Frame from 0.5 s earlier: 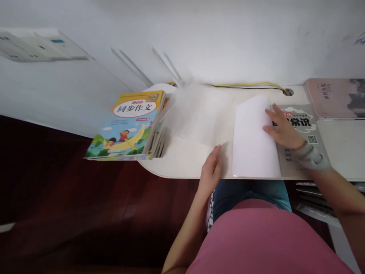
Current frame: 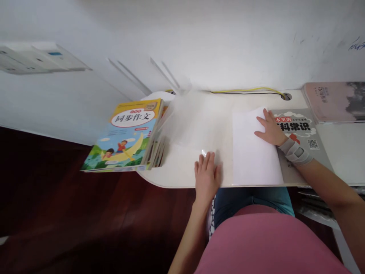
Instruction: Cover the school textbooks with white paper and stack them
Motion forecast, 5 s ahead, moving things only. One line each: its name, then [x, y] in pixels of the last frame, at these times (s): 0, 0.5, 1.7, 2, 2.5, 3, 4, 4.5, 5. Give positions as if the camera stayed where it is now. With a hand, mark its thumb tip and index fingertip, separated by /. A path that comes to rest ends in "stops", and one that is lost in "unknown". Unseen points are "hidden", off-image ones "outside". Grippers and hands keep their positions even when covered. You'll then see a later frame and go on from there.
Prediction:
white illustrated encyclopedia book: [276, 147] [276, 147] [276, 144] [270, 145] [270, 145] [269, 145] [268, 146] [268, 147] [286, 150]
clear plastic book cover: [267, 147] [268, 147] [270, 146] [270, 146] [270, 146] [270, 146] [270, 146] [268, 148] [288, 147]
left hand: [218, 166]/[215, 153] [217, 166]/[215, 153] [282, 173]/[280, 157] [277, 176]/[275, 159] [283, 183]/[275, 162] [278, 187]/[273, 162] [271, 186]/[263, 159] [209, 160]/[208, 167] [305, 167]/[310, 162]
right hand: [255, 131]/[256, 117] [253, 128]/[252, 119] [264, 130]/[260, 118] [262, 136]/[257, 122] [259, 141]/[254, 127] [259, 139]/[258, 121] [256, 152]/[253, 136] [256, 186]/[262, 161] [293, 175]/[289, 166]

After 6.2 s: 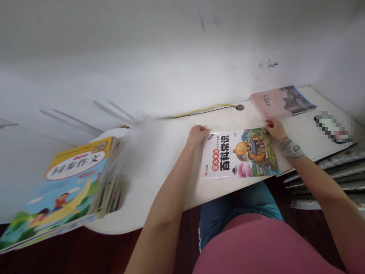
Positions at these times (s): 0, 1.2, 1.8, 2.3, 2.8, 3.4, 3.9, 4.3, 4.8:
white illustrated encyclopedia book: [240, 155] [236, 148] [236, 149] [233, 151] [233, 152] [234, 151] [231, 149] [229, 151] [234, 154]
clear plastic book cover: [240, 153] [236, 147] [237, 148] [234, 151] [234, 152] [234, 151] [231, 150] [230, 151] [234, 154]
left hand: [208, 131]/[206, 133] [226, 136]/[217, 130] [216, 138]/[211, 132] [224, 137]/[221, 129] [221, 139]/[213, 132] [194, 139]/[189, 132] [192, 138]/[190, 131] [190, 136]/[187, 143] [197, 140]/[194, 146]
right hand: [266, 127]/[264, 122] [244, 118]/[242, 113] [245, 130]/[245, 124] [226, 132]/[224, 131] [237, 134]/[237, 125] [249, 127]/[249, 120] [248, 119]/[247, 117] [249, 119]/[252, 122] [248, 122]/[253, 125]

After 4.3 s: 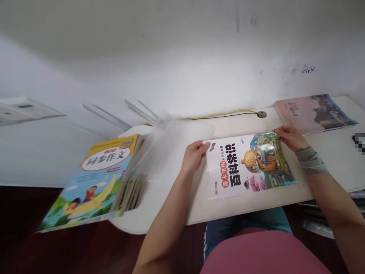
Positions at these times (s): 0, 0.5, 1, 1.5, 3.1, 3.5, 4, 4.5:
white illustrated encyclopedia book: [249, 164] [251, 165] [252, 163] [252, 167] [312, 113] stops
clear plastic book cover: [249, 164] [251, 165] [252, 163] [252, 167] [312, 113] stops
left hand: [211, 144]/[207, 150] [215, 146]/[211, 151] [218, 140]/[216, 143] [220, 172]/[215, 171] [284, 114]/[280, 112] [241, 161]/[245, 156] [183, 169]/[185, 171] [178, 170]/[184, 173]
right hand: [275, 131]/[277, 134] [270, 132]/[275, 135] [272, 134]/[271, 134] [270, 134]/[269, 135] [291, 182]/[286, 179] [292, 183]/[287, 179] [263, 183]/[260, 175] [262, 184]/[261, 175]

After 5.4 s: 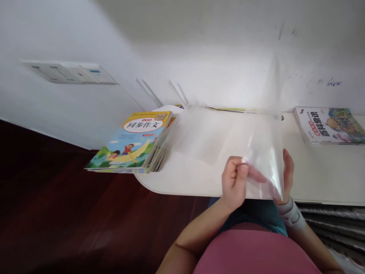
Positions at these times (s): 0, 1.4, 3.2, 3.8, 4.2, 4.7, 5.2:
clear plastic book cover: [259, 141] [258, 154] stops
yellow and blue composition book: [131, 142] [131, 142] [146, 94] [260, 156] [255, 157] [245, 156] [239, 158]
left hand: [240, 164]/[243, 166] [177, 149]/[176, 141] [141, 138]/[101, 109] [245, 156]/[241, 146] [235, 159]/[231, 149] [223, 161]/[219, 151] [215, 161]/[208, 154]
right hand: [272, 170]/[288, 153] [279, 187]/[279, 174] [278, 185]/[278, 175] [281, 185]/[279, 172] [283, 184]/[279, 174] stops

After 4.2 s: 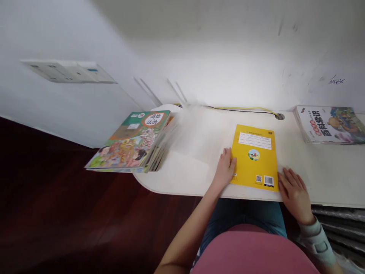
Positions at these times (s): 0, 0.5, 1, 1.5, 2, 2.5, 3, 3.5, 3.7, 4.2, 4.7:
yellow and blue composition book: [254, 157] [244, 156] [238, 157] [235, 154] [234, 152] [234, 152] [234, 152] [233, 152] [238, 153] stops
left hand: [233, 159]/[230, 148] [222, 161]/[217, 151] [214, 161]/[207, 154] [212, 161]/[209, 154] [212, 163]/[209, 156] [210, 163]/[211, 158] [204, 163]/[207, 155] [249, 168]/[237, 148] [267, 170]/[275, 156] [277, 173]/[281, 165] [280, 175]/[285, 168]
right hand: [283, 185]/[278, 175] [283, 185]/[278, 173] [284, 185]/[279, 175] [253, 182]/[255, 170] [254, 180]/[255, 168] [243, 181]/[244, 172] [243, 180]/[243, 174] [252, 177]/[247, 166] [278, 168]/[278, 157] [287, 170]/[289, 162] [291, 170]/[291, 159]

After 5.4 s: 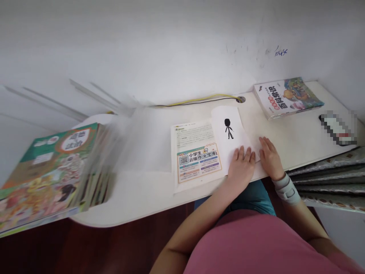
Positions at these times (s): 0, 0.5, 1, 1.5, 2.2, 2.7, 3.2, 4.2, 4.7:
clear plastic book cover: [222, 146] [222, 146] [221, 146] [220, 146] [220, 146] [220, 148] [219, 150] [217, 153] [218, 153]
left hand: [252, 161]/[254, 153] [253, 161]/[256, 152] [254, 161]/[255, 152] [254, 161]/[256, 152] [256, 162]/[256, 154] [253, 148]/[252, 140] [237, 122]/[230, 120] [244, 167]/[241, 145] [246, 177]/[246, 158]
right hand: [262, 150]/[259, 138] [268, 150]/[264, 136] [264, 148]/[260, 142] [256, 156]/[256, 146] [260, 156]/[260, 141] [258, 157]/[255, 147] stops

